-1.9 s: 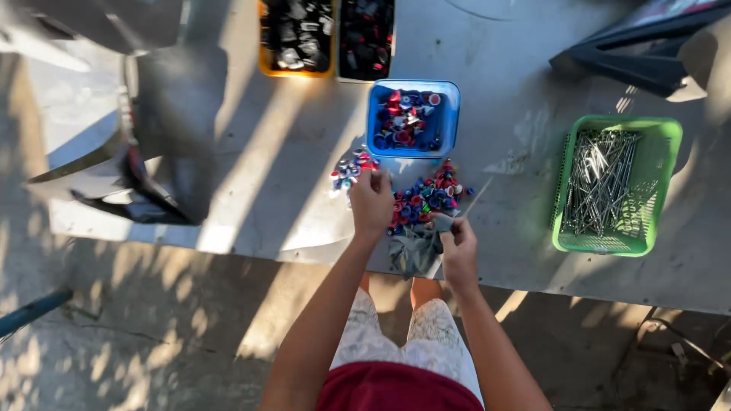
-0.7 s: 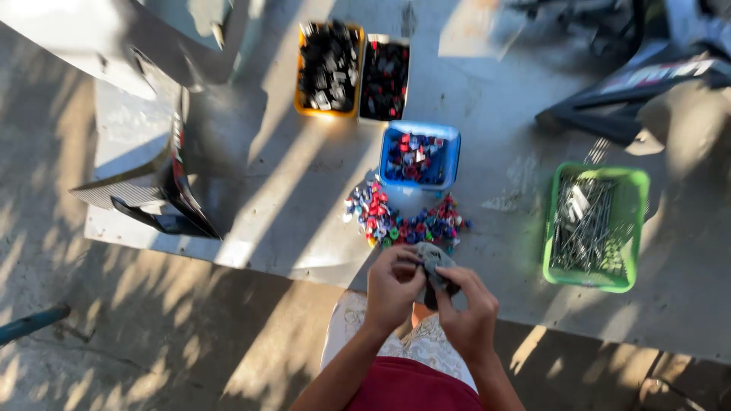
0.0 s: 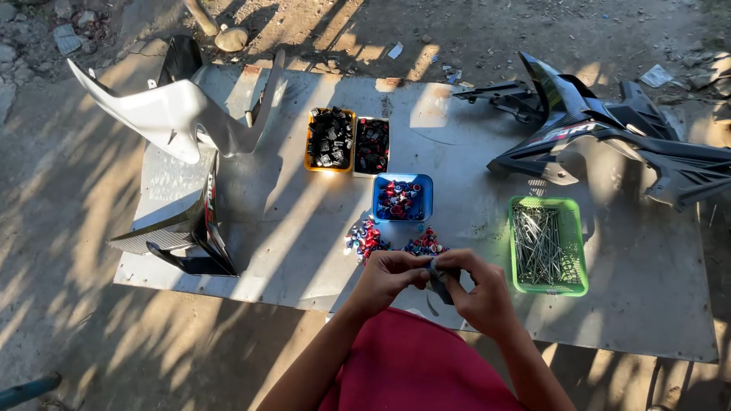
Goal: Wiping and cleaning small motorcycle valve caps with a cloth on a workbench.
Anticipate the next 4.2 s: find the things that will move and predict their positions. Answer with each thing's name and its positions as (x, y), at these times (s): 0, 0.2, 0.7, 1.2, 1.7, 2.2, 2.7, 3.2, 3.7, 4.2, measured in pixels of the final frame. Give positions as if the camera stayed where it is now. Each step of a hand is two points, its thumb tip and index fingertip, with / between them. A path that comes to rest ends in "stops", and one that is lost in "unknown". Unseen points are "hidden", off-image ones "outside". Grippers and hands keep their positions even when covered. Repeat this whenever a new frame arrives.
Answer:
grey-green cleaning cloth: (443, 281) (438, 289) (439, 276) (438, 272) (431, 278) (429, 271) (430, 262) (429, 267) (428, 267) (439, 270)
small blue valve cap: (432, 265) (437, 266) (435, 260) (432, 255) (429, 249) hidden hidden hidden hidden (433, 250)
left hand: (425, 276)/(431, 261) (432, 266)/(438, 262) (434, 261)/(437, 261) (430, 262)/(432, 251) (431, 258)/(431, 249) (427, 250)/(431, 244) (433, 249)/(430, 244) (422, 252)/(423, 239) (426, 248)/(425, 242) (434, 256)/(435, 237)
right hand: (442, 282)/(442, 261) (448, 270)/(460, 251) (445, 262)/(459, 257) (446, 266)/(446, 249) (443, 266)/(437, 258) (447, 257)/(442, 254) (435, 259)/(431, 251) (432, 258)/(431, 263) (436, 259)/(433, 255) (446, 264)/(445, 260)

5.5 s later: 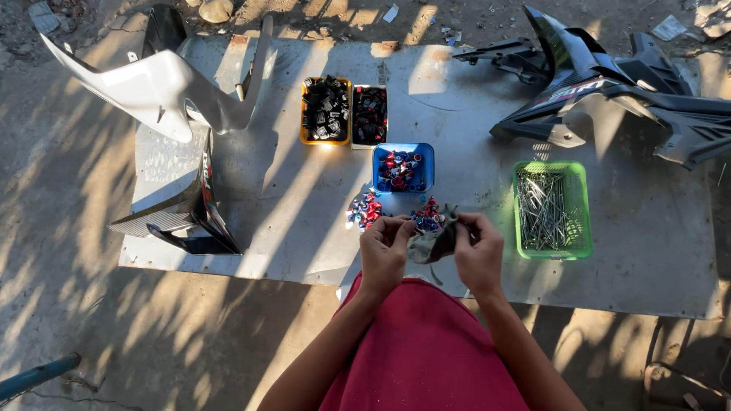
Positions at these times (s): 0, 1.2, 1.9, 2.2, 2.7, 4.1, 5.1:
grey-green cleaning cloth: (433, 242) (414, 230) (416, 222) (413, 224) (411, 240) (427, 235) (431, 240)
left hand: (413, 224)/(413, 225) (408, 209)/(406, 210) (407, 214)/(409, 208) (408, 215)/(412, 210) (409, 220)/(414, 226) (418, 225)/(415, 200) (423, 235)/(427, 223)
right hand: (459, 226)/(453, 218) (433, 206)/(426, 207) (422, 222)/(423, 216) (418, 218)/(418, 211) (420, 224)/(416, 221) (435, 220)/(429, 212) (443, 228)/(440, 228)

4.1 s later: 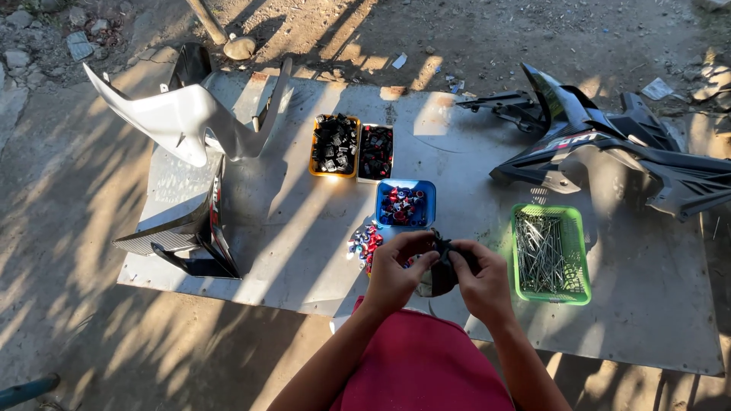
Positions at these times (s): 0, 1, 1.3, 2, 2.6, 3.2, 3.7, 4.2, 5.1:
grey-green cleaning cloth: (443, 268) (446, 272) (444, 277) (423, 286) (411, 287) (433, 261) (447, 275) (443, 270) (438, 262)
small blue valve cap: hidden (440, 270) (437, 264) (384, 217) hidden hidden hidden hidden hidden
left hand: (436, 259)/(434, 234) (441, 269)/(444, 257) (434, 268)/(440, 254) (391, 219)/(386, 216) (395, 259)/(391, 253) (425, 263)/(430, 254) (432, 266)/(435, 257) (438, 266)/(444, 265) (440, 249)/(441, 249)
right hand: (452, 254)/(445, 245) (458, 262)/(456, 261) (454, 258)/(448, 255) (444, 270)/(430, 270) (430, 277)/(428, 263) (435, 265)/(434, 256) (462, 278)/(470, 248) (455, 263)/(442, 253) (438, 264)/(437, 250)

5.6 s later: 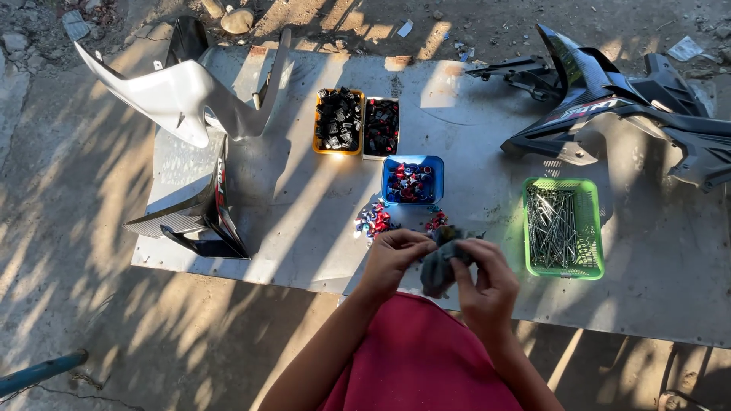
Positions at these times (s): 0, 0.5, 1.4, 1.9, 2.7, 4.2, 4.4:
grey-green cleaning cloth: (441, 265) (436, 264) (432, 250) (430, 270) (414, 257) (439, 275) (434, 266)
small metallic valve cap: hidden hidden (426, 243) (404, 231) (381, 219) hidden hidden
left hand: (428, 247)/(430, 241) (436, 254)/(440, 258) (429, 244)/(426, 232) (428, 266)/(425, 260) (395, 219)/(391, 216) (440, 247)/(443, 234) (422, 246)/(427, 244)
right hand: (453, 264)/(458, 243) (451, 250)/(440, 240) (440, 255)/(436, 230) (441, 260)/(440, 265) (446, 241)/(446, 248) (451, 247)/(449, 248) (439, 263)/(435, 249)

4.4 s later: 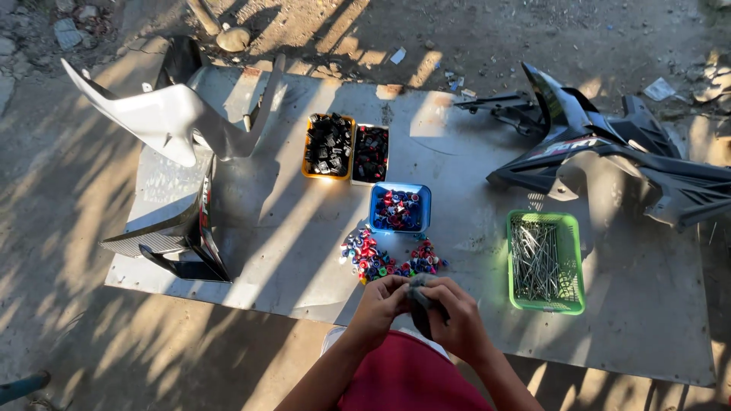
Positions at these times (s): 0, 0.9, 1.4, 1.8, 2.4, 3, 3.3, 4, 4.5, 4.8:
grey-green cleaning cloth: (421, 306) (434, 302) (417, 310) (423, 306) (444, 309) (421, 286) (412, 288) (412, 271) (424, 282) (432, 284)
small blue valve cap: (430, 280) (415, 286) hidden hidden hidden (410, 273) (380, 229) hidden hidden hidden
small light-blue valve cap: hidden hidden hidden hidden hidden hidden hidden hidden (413, 272) (418, 293)
left hand: (410, 284)/(415, 282) (412, 288)/(414, 281) (409, 284)/(414, 279) (423, 288)/(424, 275) (419, 283)/(426, 268) (405, 266)/(409, 265) (391, 229)/(385, 231) (386, 255)/(387, 252) (413, 278)/(414, 266) (415, 284)/(416, 295)
right hand: (427, 303)/(424, 290) (450, 275)/(445, 272) (421, 291)/(418, 287) (425, 289)/(416, 285) (446, 292)/(444, 289) (439, 264)/(432, 265) (419, 267)/(420, 266) (420, 261)/(414, 251) (422, 283)/(423, 277) (429, 302)/(425, 294)

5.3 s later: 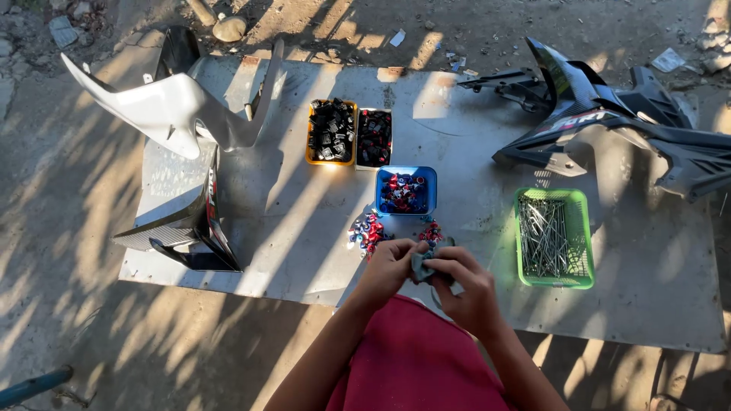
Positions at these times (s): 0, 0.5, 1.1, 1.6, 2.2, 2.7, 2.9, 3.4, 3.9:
grey-green cleaning cloth: (429, 267) (441, 264) (443, 267) (453, 258) (427, 259) (424, 277) (416, 262) (416, 259) (441, 254)
small light-blue valve cap: hidden hidden hidden (437, 244) (429, 244) (385, 223) hidden hidden hidden
small metallic valve cap: hidden hidden hidden hidden hidden hidden hidden (393, 231) (425, 254)
left hand: (426, 245)/(429, 260) (425, 247)/(435, 251) (431, 252)/(436, 248) (436, 259)/(440, 235) (420, 244)/(425, 233) (384, 227)/(383, 221) (388, 214)/(384, 202) (398, 234)/(399, 228) (420, 255)/(428, 249)
right hand: (433, 267)/(424, 257) (448, 254)/(441, 246) (454, 264)/(447, 256) (459, 252)/(452, 246) (430, 258)/(422, 250) (431, 249)/(436, 249) (430, 242)/(425, 242) (429, 255)/(419, 238) (444, 256)/(441, 245)

